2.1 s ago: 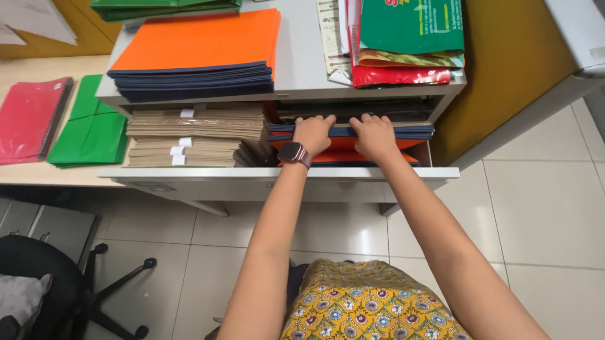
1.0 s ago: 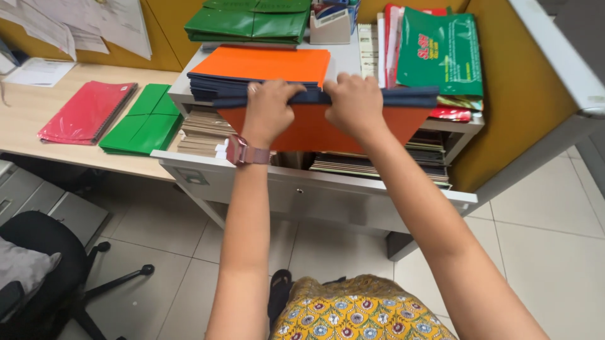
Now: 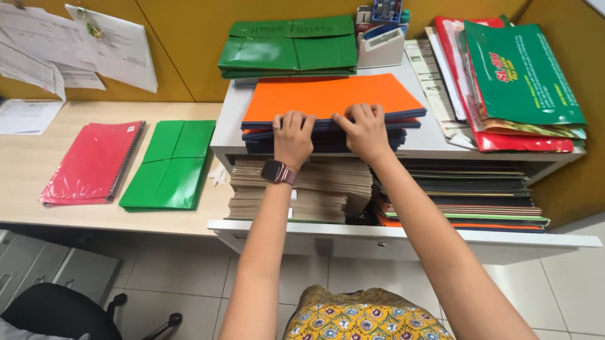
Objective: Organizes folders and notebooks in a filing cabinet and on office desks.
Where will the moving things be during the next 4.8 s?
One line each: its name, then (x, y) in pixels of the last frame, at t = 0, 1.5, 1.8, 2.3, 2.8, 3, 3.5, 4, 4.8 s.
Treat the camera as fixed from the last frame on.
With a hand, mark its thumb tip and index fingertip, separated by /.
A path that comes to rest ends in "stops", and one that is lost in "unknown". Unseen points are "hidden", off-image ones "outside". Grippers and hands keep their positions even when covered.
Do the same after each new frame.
batch of orange folders with navy spines: (454, 228) (454, 228) (454, 228) (454, 228) (449, 210) (446, 208) (451, 192) (453, 206) (454, 203)
stack of dark green printed folders: (458, 200) (461, 197) (456, 200) (455, 189) (455, 178) (454, 175) (456, 189) stops
left hand: (306, 125)/(313, 117) (434, 193)/(437, 186) (440, 219)/(428, 196) (437, 199)/(439, 183) (436, 182)/(426, 184) (441, 188)/(424, 185) (448, 219)/(427, 185) (437, 220)/(430, 194) (440, 203)/(430, 199)
right hand: (351, 124)/(336, 116) (453, 197)/(447, 195) (457, 222)/(456, 206) (454, 202)/(459, 188) (457, 229)/(446, 197) (458, 226)/(449, 196) (453, 206)/(453, 188) (443, 217)/(446, 185) (457, 214)/(454, 194)

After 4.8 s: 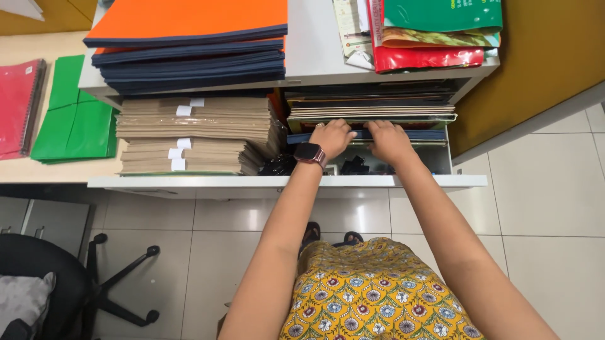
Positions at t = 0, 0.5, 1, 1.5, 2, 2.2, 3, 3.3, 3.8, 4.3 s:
batch of orange folders with navy spines: (363, 136) (365, 138) (364, 133) (358, 138) (315, 127) (301, 131) (163, 3) (192, 22) (196, 23) (195, 28)
stack of dark green printed folders: (371, 112) (371, 112) (371, 112) (371, 112) (371, 112) (371, 112) (371, 112) (371, 112) (371, 112) (369, 135)
bright green folder: (364, 144) (365, 147) (365, 166) stops
left hand: (354, 135)/(347, 131) (349, 148)/(347, 125) (342, 129)/(347, 124) (338, 133)/(342, 123) (270, 117)/(288, 95) (248, 125)/(265, 99) (75, 21)/outside (153, 48)/(154, 29) (211, 75)/(187, 44) (341, 160)/(347, 126)
right hand: (370, 146)/(367, 126) (376, 153)/(365, 123) (383, 132)/(377, 125) (372, 138)/(362, 126) (328, 117)/(310, 95) (311, 117)/(287, 98) (171, 7)/outside (197, 42)/(171, 31) (209, 76)/(195, 46) (357, 152)/(361, 136)

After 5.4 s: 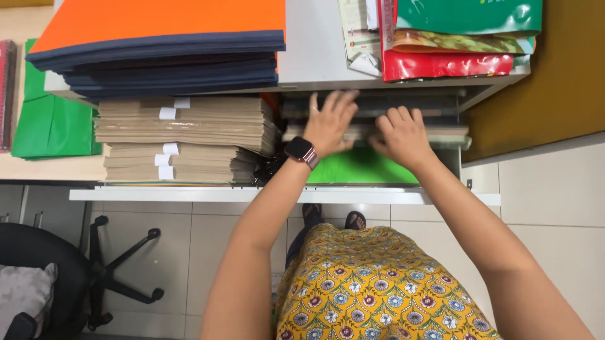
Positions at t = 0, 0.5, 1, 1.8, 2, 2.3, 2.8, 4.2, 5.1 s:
stack of dark green printed folders: (373, 130) (372, 111) (373, 97) (373, 97) (373, 97) (373, 97) (373, 97) (371, 101) (370, 111)
bright green folder: (367, 169) (372, 162) (368, 125) (371, 132) (369, 128) (368, 121) (366, 119) (363, 125) (362, 136)
left hand: (351, 150)/(355, 111) (356, 176)/(353, 147) (355, 113)/(344, 109) (348, 121)/(349, 109) (343, 109)/(343, 102) (343, 119)/(342, 115) (339, 118)/(342, 106) (347, 132)/(345, 121) (339, 131)/(336, 105)
right hand: (375, 149)/(381, 127) (385, 126)/(383, 101) (368, 142)/(374, 112) (389, 128)/(380, 116) (385, 124)/(383, 114) (385, 114)/(383, 109) (376, 122)/(379, 106) (363, 135)/(366, 115) (368, 134)/(374, 107)

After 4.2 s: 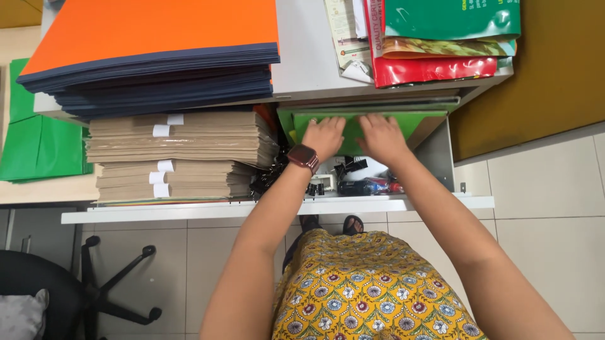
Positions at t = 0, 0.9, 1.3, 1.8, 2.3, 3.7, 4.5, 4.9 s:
left hand: (341, 138)/(339, 127) (334, 137)/(329, 112) (332, 138)/(328, 114) (327, 133)/(324, 105) (331, 134)/(324, 112) (342, 121)/(346, 99) (341, 175)/(346, 170) (341, 173)/(341, 169)
right hand: (358, 140)/(359, 121) (362, 138)/(367, 112) (370, 132)/(367, 113) (370, 120)/(364, 100) (369, 118)/(364, 103) (368, 131)/(367, 121) (369, 176)/(361, 137) (369, 174)/(358, 135)

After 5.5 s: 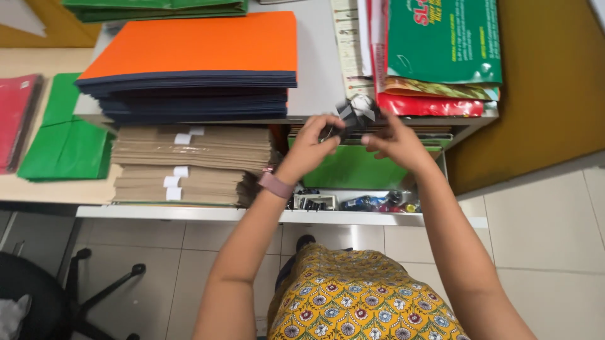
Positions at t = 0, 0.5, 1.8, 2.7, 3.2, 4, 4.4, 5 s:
bunch of black binder clips: (355, 115) (339, 62) (337, 64) (337, 64) (337, 64) hidden hidden hidden
bunch of small bottles with red contents: (397, 204) (397, 204) (397, 211) (390, 184) (354, 171) (25, 262) outside outside
left hand: (338, 140)/(341, 126) (352, 91)/(350, 57) (405, 222)/(406, 216) (401, 169)/(409, 169) (355, 142)/(354, 137) (27, 240)/(25, 227) outside outside
right hand: (361, 149)/(369, 113) (343, 147)/(346, 124) (413, 211)/(410, 185) (413, 194)/(418, 151) (340, 185)/(366, 127) (69, 266)/(51, 206) (27, 259)/(2, 213) outside

